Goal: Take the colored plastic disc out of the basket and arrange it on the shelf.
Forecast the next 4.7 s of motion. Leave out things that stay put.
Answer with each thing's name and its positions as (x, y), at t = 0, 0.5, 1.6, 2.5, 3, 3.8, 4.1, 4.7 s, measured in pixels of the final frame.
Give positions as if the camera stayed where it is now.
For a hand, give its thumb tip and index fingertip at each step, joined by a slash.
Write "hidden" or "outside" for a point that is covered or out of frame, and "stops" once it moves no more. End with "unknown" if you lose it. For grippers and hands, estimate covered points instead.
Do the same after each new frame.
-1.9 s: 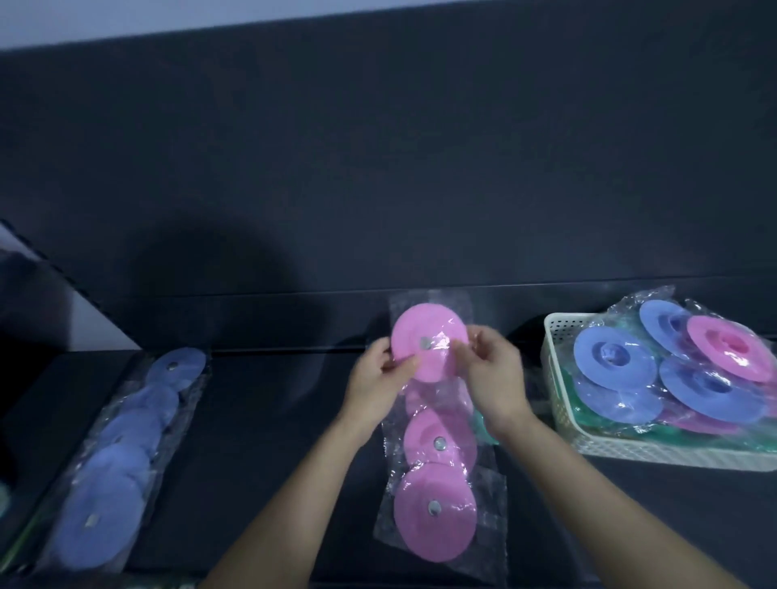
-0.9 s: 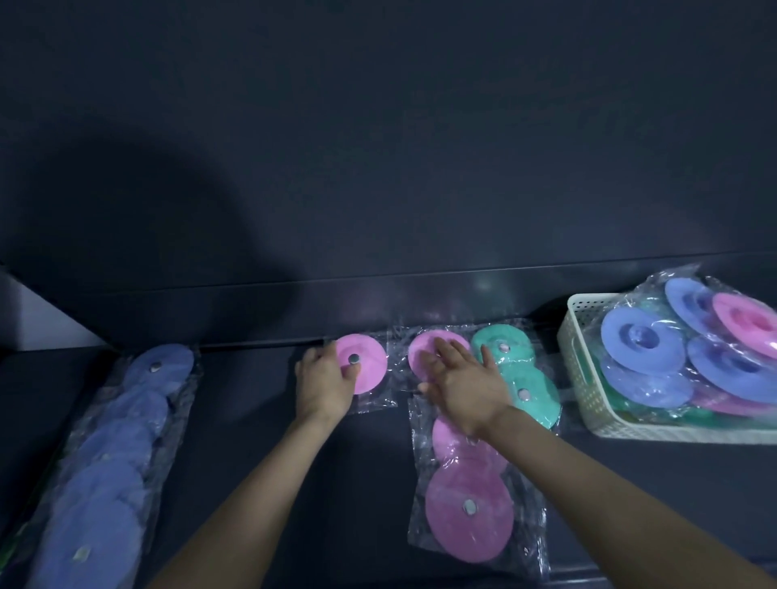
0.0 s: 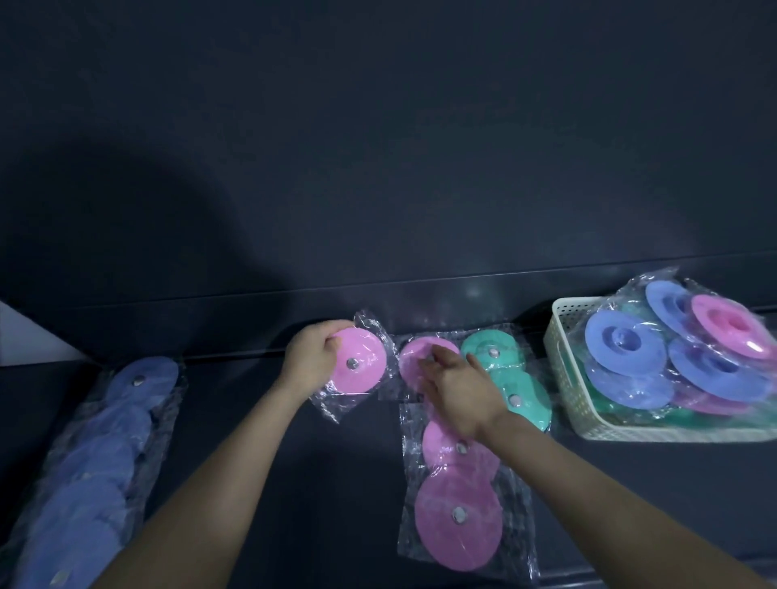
blue plastic disc in clear bag: (625, 342) (625, 342) (625, 342) (625, 342) (639, 345) (582, 315) (534, 327) (453, 370)
blue plastic disc in clear bag: (719, 369) (719, 369) (719, 369) (719, 369) (725, 368) (701, 329) (640, 336) (508, 377)
left hand: (333, 339)/(351, 321) (383, 377)/(369, 340) (494, 376)/(482, 350) (598, 362)/(642, 325) (610, 376)/(637, 355) (559, 316)/(570, 317) (531, 328)/(518, 320) (447, 369)/(448, 356)
right hand: (424, 373)/(418, 355) (432, 386)/(414, 358) (566, 376)/(557, 371) (699, 390)/(708, 377) (695, 388)/(707, 380) (773, 300)/(755, 318) (695, 300)/(705, 331) (531, 376)/(527, 360)

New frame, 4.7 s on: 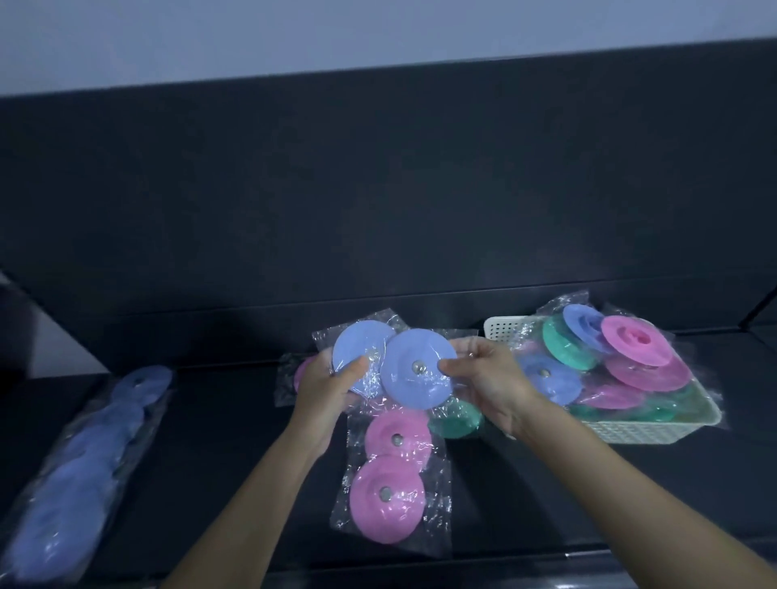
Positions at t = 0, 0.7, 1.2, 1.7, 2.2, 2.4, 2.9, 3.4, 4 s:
blue plastic disc in clear bag: (365, 356) (255, 390) (197, 396) (187, 386) (180, 380) stops
blue plastic disc in clear bag: (418, 368) (283, 417) (222, 423) (200, 411) (209, 415) (209, 417) (214, 415) (220, 407) (214, 408)
left hand: (369, 360)/(371, 351) (256, 412)/(259, 389) (189, 414)/(186, 403) (169, 404)/(169, 402) (158, 392)/(154, 374) (158, 395)/(154, 378) (157, 398)/(151, 374) (175, 396)/(173, 371) (152, 404)/(150, 381)
right hand: (438, 368)/(437, 356) (324, 408)/(319, 404) (269, 405)/(270, 378) (242, 404)/(228, 408) (195, 420)/(201, 386) (192, 425)/(197, 387) (191, 425)/(202, 381) (197, 416)/(206, 376) (202, 428)/(209, 382)

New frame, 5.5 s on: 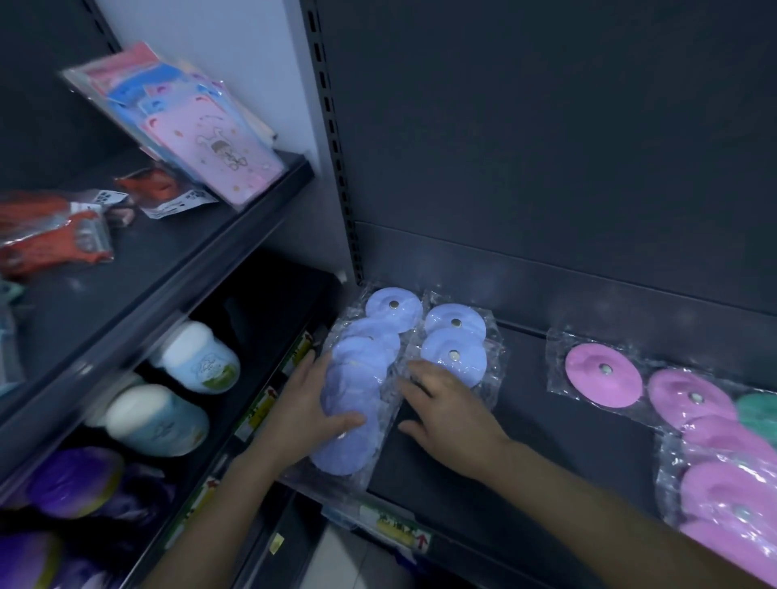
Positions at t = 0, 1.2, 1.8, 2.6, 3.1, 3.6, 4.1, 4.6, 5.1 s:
left hand: (364, 414)/(336, 347) (362, 427)/(339, 350) (521, 408)/(504, 347) outside outside outside outside outside outside
right hand: (409, 444)/(404, 391) (413, 431)/(394, 410) (553, 414)/(564, 380) outside outside outside outside outside outside

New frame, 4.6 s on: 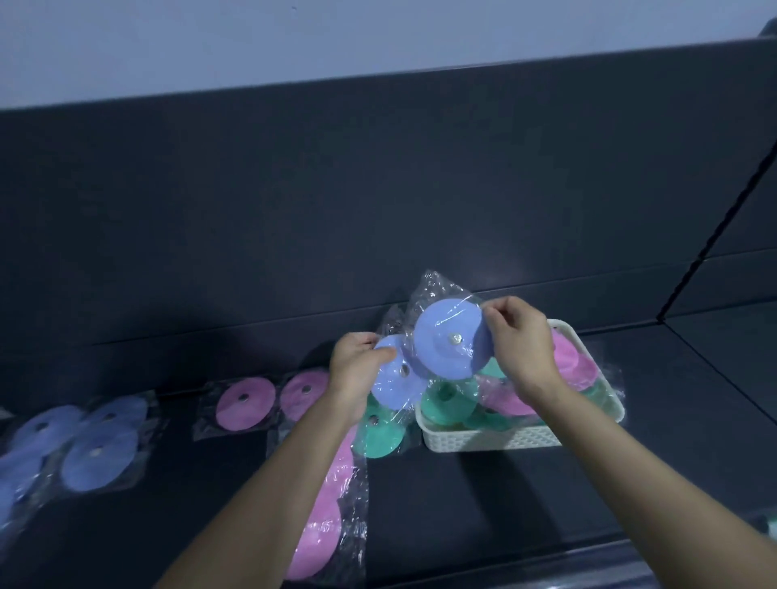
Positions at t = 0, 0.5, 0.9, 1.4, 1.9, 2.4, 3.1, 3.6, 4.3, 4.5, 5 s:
blue plastic disc in clear bag: (399, 372) (325, 379) (269, 408) (182, 432) (94, 476) stops
blue plastic disc in clear bag: (453, 339) (348, 406) (279, 438) (176, 481) (81, 531) (81, 532) (73, 538) stops
left hand: (396, 352)/(389, 349) (294, 356)/(291, 372) (254, 402)/(240, 401) (149, 449)/(142, 437) (42, 495)/(20, 494) (63, 481)/(55, 463) (73, 499)/(80, 445) (98, 491)/(88, 439) (90, 533)/(84, 457) (88, 533)/(80, 458) (108, 499)/(118, 445)
right hand: (492, 310)/(480, 316) (380, 365)/(370, 380) (308, 390)/(302, 399) (210, 439)/(211, 443) (124, 486)/(116, 489) (124, 486)/(128, 485) (149, 406)/(155, 417) (167, 400)/(169, 407) (123, 472)/(135, 464) (126, 490)/(132, 484) (167, 451)/(171, 455)

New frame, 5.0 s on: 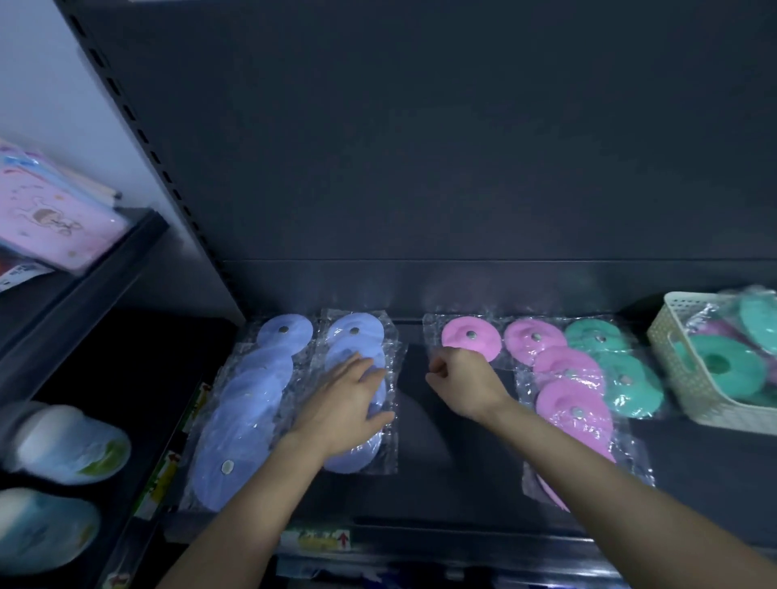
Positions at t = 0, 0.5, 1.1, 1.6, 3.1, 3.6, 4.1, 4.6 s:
left hand: (396, 405)/(388, 357) (522, 367)/(502, 333) (724, 376)/(690, 349) outside outside/(764, 362) outside (759, 343)/(755, 312) (716, 328)/(727, 338)
right hand: (435, 371)/(434, 376) (566, 344)/(564, 351) (774, 355)/(761, 349) outside outside outside outside outside

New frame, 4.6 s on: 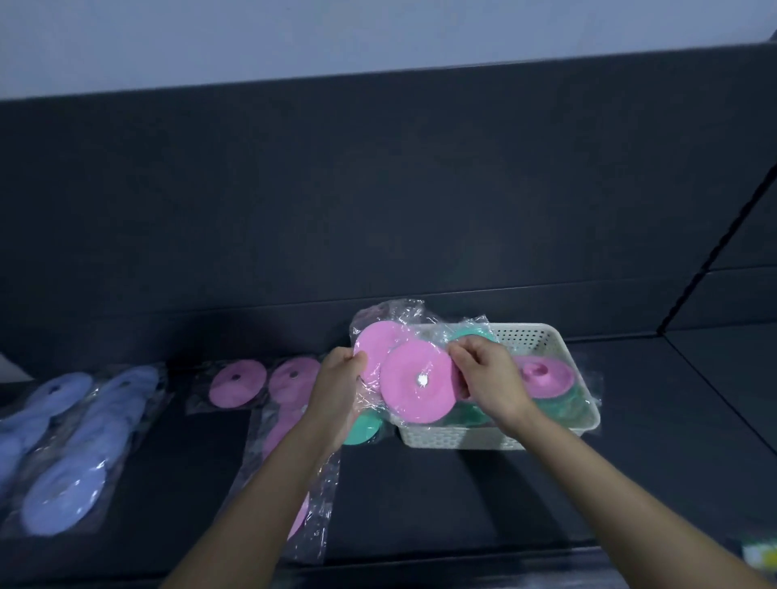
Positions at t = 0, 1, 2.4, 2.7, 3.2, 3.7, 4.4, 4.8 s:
pink plastic disc in clear bag: (382, 351) (200, 395) (208, 394) (180, 400) stops
pink plastic disc in clear bag: (419, 380) (202, 444) (181, 434) (145, 438) stops
left hand: (366, 357)/(364, 366) (209, 414)/(208, 401) (199, 394)/(204, 376) (185, 397)/(188, 365) (137, 415)/(139, 384) (129, 405)/(144, 375) (244, 457)/(259, 397) (252, 472)/(266, 401)
right hand: (452, 347)/(449, 366) (241, 412)/(262, 396) (193, 441)/(226, 405) (189, 439)/(215, 382) (169, 455)/(193, 384) (160, 450)/(186, 376) (250, 454)/(294, 406) (250, 462)/(282, 398)

